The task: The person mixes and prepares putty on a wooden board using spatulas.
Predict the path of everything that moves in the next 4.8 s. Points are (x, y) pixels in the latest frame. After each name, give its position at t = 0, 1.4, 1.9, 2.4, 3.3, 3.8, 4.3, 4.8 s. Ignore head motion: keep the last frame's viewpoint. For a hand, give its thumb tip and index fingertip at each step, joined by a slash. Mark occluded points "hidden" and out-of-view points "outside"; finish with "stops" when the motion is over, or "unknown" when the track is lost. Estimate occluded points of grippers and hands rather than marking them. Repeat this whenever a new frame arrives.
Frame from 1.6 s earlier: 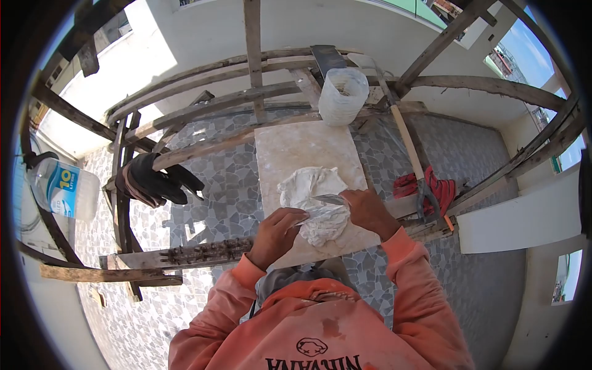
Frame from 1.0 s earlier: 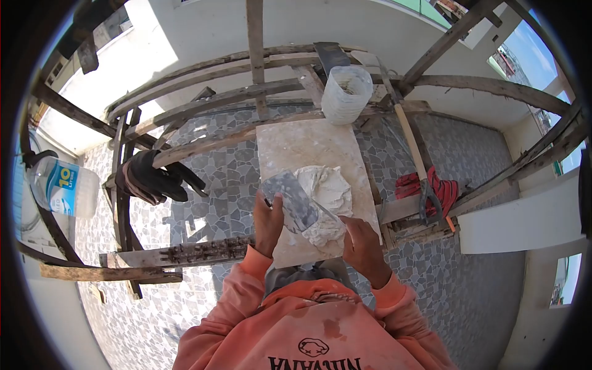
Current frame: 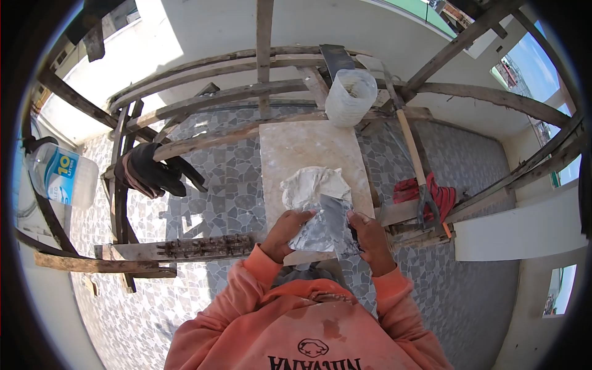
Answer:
wide speckled metal putty scraper: (312, 233) (301, 226) (300, 209) (307, 222) (315, 212) (301, 209) (298, 212) (286, 195)
dark metal putty scraper: (339, 223) (322, 211) (369, 199) (336, 197) (345, 187) (388, 190) (353, 209) (326, 241)
left hand: (313, 211)/(321, 219) (305, 206)/(314, 203) (292, 188)/(299, 187) (306, 200)/(312, 202) (305, 194)/(307, 185) (290, 198)/(302, 200) (286, 196)/(297, 197) (272, 183)/(269, 186)
right hand: (350, 212)/(344, 223) (346, 233)/(330, 210) (376, 209)/(374, 205) (345, 189)/(339, 203) (354, 183)/(344, 194) (384, 212)/(390, 196) (374, 223)/(364, 205) (346, 258)/(333, 241)

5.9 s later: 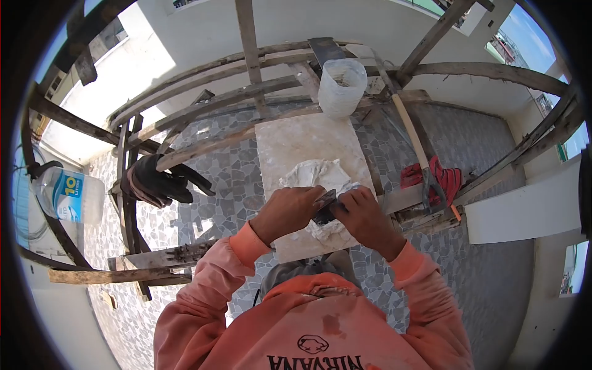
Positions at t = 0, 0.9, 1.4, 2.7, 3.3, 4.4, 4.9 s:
wide speckled metal putty scraper: (323, 200) (321, 211) (307, 206) (281, 241) (276, 243) (260, 241) (255, 240)
dark metal putty scraper: (329, 212) (356, 216) (335, 212) (368, 225) (368, 225) (368, 225) hidden
cut-open translucent plastic water container: (341, 87) (341, 87) (341, 87) (341, 87) (351, 110) (338, 146) (332, 152)
left hand: (321, 206)/(318, 194) (304, 214)/(309, 210) (293, 217)/(300, 210) (269, 240)/(269, 250) (264, 239)/(263, 250) (248, 237)/(244, 250) (245, 236)/(240, 249)
right hand: (343, 217)/(339, 209) (379, 221)/(375, 214) (356, 219)/(350, 211) (367, 75)/(366, 90) (368, 123)/(364, 117) (364, 164)/(366, 156) (357, 175)/(360, 165)

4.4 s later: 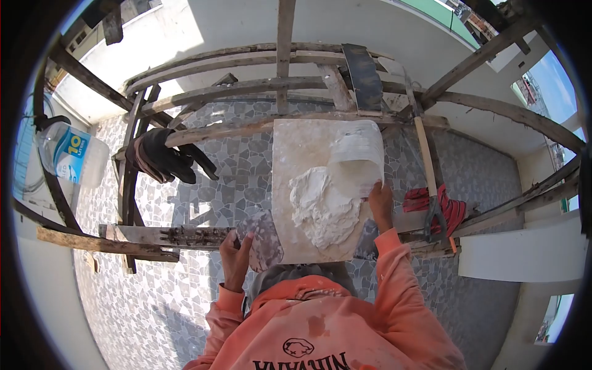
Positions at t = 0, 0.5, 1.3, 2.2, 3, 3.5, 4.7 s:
cut-open translucent plastic water container: (356, 159) (350, 165) (351, 173) (350, 176) (351, 176) (348, 174) (355, 160)
right hand: (377, 182)/(381, 174) (370, 192)/(374, 182) (368, 210)/(381, 189) (364, 210)/(382, 190) (360, 214)/(380, 193) (362, 206)/(375, 191) (367, 193)/(384, 178)

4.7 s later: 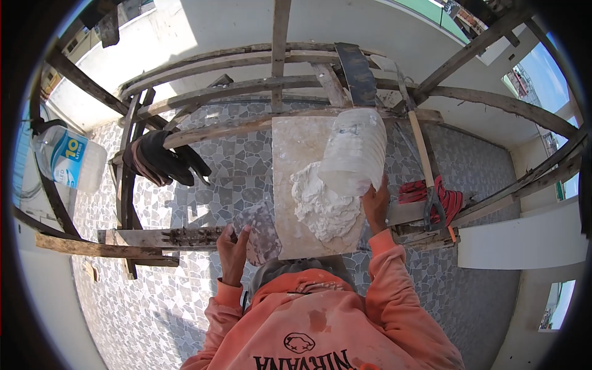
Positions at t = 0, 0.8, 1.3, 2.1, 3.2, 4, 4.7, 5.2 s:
wide speckled metal putty scraper: (258, 234) (254, 236) (269, 261) (302, 245) (258, 198) (261, 190) (267, 183) (259, 181)
dark metal putty scraper: hidden (372, 231) (372, 231) (372, 231) (362, 244) (331, 262) (311, 229) (322, 197)
cut-open translucent plastic water container: (354, 153) (379, 127) (378, 81) (373, 83) stops
mound of white putty: (323, 203) (323, 203) (323, 203) (323, 203) (323, 203) (323, 203) (327, 194) (326, 182)
left hand: (247, 227)/(239, 240) (243, 230)/(240, 241) (255, 262)/(256, 273) (288, 242)/(290, 255) (252, 187)/(236, 194) (254, 179)/(239, 185) (262, 172)/(249, 178) (253, 170)/(238, 176)
right hand: (367, 185)/(384, 169) (395, 146)/(387, 144) (390, 88)/(384, 91) (394, 144)/(392, 154) (367, 247)/(368, 249) (336, 266)/(337, 266) (313, 229)/(315, 227) (336, 199)/(333, 201)

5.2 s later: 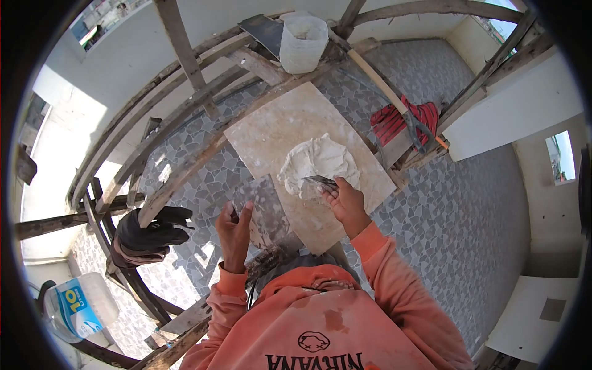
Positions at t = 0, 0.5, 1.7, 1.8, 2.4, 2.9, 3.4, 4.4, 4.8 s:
wide speckled metal putty scraper: (262, 211) (253, 222) (318, 250) (316, 251) (304, 266) (312, 282) (308, 265) (312, 225) (291, 211)
dark metal putty scraper: (322, 182) (357, 178) (321, 141) (323, 149) (310, 127) (278, 161) (305, 173) (377, 188) (353, 208)
mound of white putty: (317, 166) (312, 171) (322, 175) (323, 177) (323, 177) (319, 177) (330, 180) (337, 170) (330, 173)
left hand: (249, 204)/(238, 219) (238, 218)/(234, 231) (304, 255)/(302, 256) (302, 255)/(302, 258) (288, 272)/(295, 284) (300, 294)/(312, 309) (295, 274)/(302, 284) (298, 227)/(299, 243) (279, 207)/(272, 222)
right hand: (336, 177)/(333, 179) (371, 177)/(365, 175) (331, 138)/(321, 134) (334, 149)/(329, 145) (320, 119)/(311, 115) (274, 152)/(264, 160) (322, 157)/(311, 166) (387, 187)/(386, 189) (359, 209)/(361, 209)

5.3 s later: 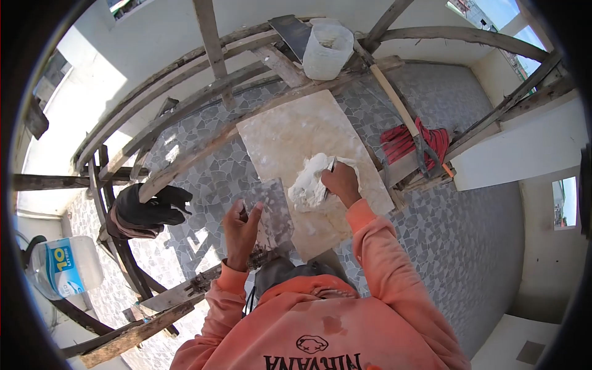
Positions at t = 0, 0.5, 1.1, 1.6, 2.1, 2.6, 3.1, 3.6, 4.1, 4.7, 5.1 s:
wide speckled metal putty scraper: (269, 214) (266, 203) (267, 199) (263, 200) (254, 209) (256, 194) (203, 182) (231, 193) (241, 198) (239, 197) (204, 192)
dark metal putty scraper: (329, 176) (368, 171) (353, 171) (333, 181) (327, 185) (314, 228) (283, 177) (317, 167) (306, 167) (319, 180) (322, 193)
mound of white putty: (313, 182) (318, 177) (321, 173) (311, 175) (306, 177) (313, 175) (283, 157) (302, 162) (303, 163) (296, 163) (264, 159)
left hand: (259, 205)/(248, 218) (255, 194)/(246, 205) (256, 187)/(244, 200) (255, 187)/(242, 200) (243, 197)/(233, 209) (246, 183)/(235, 194) (228, 176)/(220, 185) (220, 183)/(211, 195) (231, 188)/(223, 198) (231, 187)/(224, 198) (237, 189)/(227, 200)
right hand: (326, 173)/(333, 176) (380, 168)/(379, 169) (358, 171)/(361, 169) (349, 194)/(346, 187) (343, 199)/(335, 189) (319, 235)/(322, 233) (321, 186)/(321, 182) (331, 158)/(326, 160) (309, 186)/(310, 178) (319, 194)/(319, 188) (321, 196)/(322, 192)

